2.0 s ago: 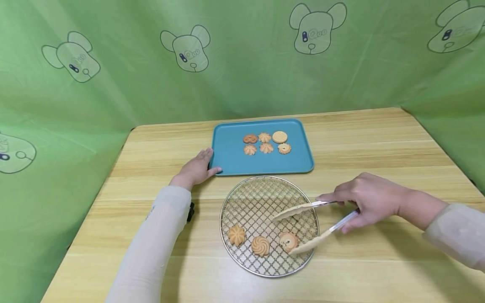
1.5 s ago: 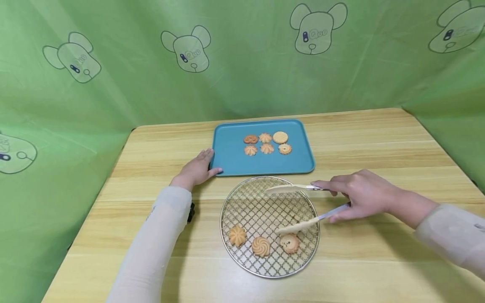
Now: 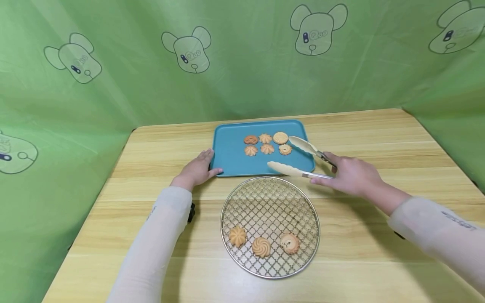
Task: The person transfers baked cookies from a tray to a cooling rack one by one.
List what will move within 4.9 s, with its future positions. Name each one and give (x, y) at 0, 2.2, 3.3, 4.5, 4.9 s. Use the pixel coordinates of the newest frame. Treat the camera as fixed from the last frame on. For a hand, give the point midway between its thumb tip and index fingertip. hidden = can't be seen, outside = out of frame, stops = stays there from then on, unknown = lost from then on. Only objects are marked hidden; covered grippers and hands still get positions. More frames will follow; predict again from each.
metal tongs with cream tips: (306, 162) (309, 156) (281, 183) (271, 206) (272, 209)
ridged ring cookie: (285, 150) (284, 147) (249, 176) (236, 204) (236, 208)
right hand: (329, 165) (328, 158) (302, 186) (293, 206) (293, 208)

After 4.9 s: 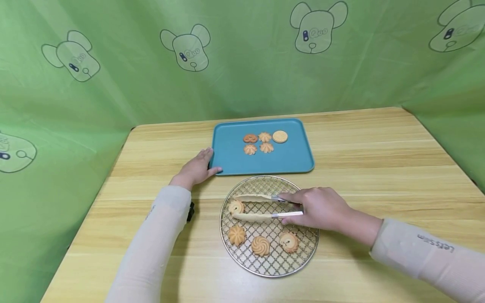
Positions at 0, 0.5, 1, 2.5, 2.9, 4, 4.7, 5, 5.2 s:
metal tongs with cream tips: (271, 208) (271, 208) (271, 197) (282, 164) (284, 161) (285, 157) stops
right hand: (292, 207) (292, 207) (293, 197) (307, 167) (308, 163) (306, 159) stops

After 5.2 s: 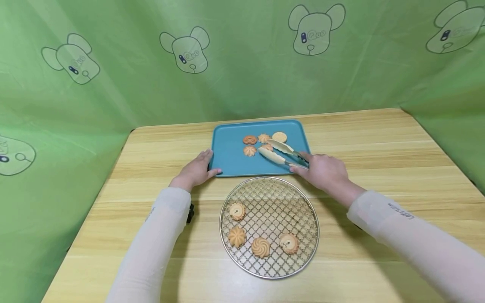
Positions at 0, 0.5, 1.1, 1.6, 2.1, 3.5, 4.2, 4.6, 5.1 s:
metal tongs with cream tips: (286, 156) (289, 156) (289, 155) (284, 162) (281, 178) (281, 194) (282, 195) (283, 192) (280, 182)
orange star-shaped cookie: (267, 147) (269, 146) (267, 145) (260, 151) (253, 170) (252, 190) (254, 194) stops
right hand: (307, 160) (311, 160) (311, 160) (308, 167) (305, 182) (303, 195) (304, 196) (304, 194) (302, 184)

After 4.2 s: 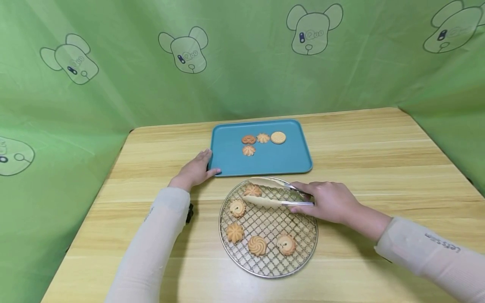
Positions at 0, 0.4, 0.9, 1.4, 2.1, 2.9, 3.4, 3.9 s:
metal tongs with cream tips: (281, 194) (282, 192) (278, 181) (276, 169) (273, 160) (269, 158) stops
right hand: (302, 195) (303, 193) (301, 183) (298, 171) (296, 161) (290, 159) stops

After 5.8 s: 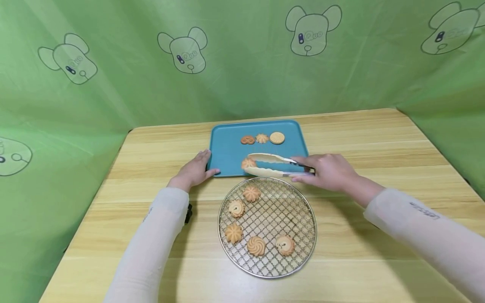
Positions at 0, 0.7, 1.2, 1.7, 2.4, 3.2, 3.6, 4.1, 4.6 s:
metal tongs with cream tips: (281, 167) (290, 184) (292, 197) (292, 205) (293, 208) (291, 195) (288, 186) (282, 174) (280, 160)
orange star-shaped cookie: (249, 165) (253, 187) (256, 206) (257, 216) (258, 220) stops
right hand: (304, 168) (311, 184) (312, 196) (312, 201) (311, 203) (308, 193) (306, 184) (301, 173) (302, 161)

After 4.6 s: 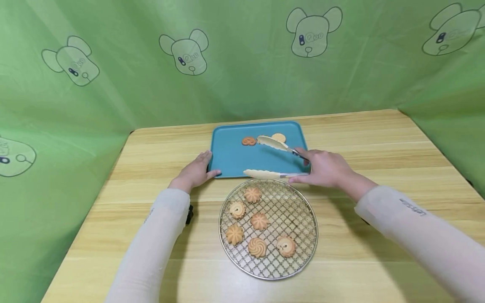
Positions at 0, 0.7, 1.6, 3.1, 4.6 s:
metal tongs with cream tips: (281, 162) (291, 148) (295, 148) (302, 150) (318, 185)
flat round pale cookie: (278, 138) (278, 138) (278, 138) (275, 141) (281, 187)
right hand: (303, 163) (312, 151) (315, 151) (323, 154) (340, 185)

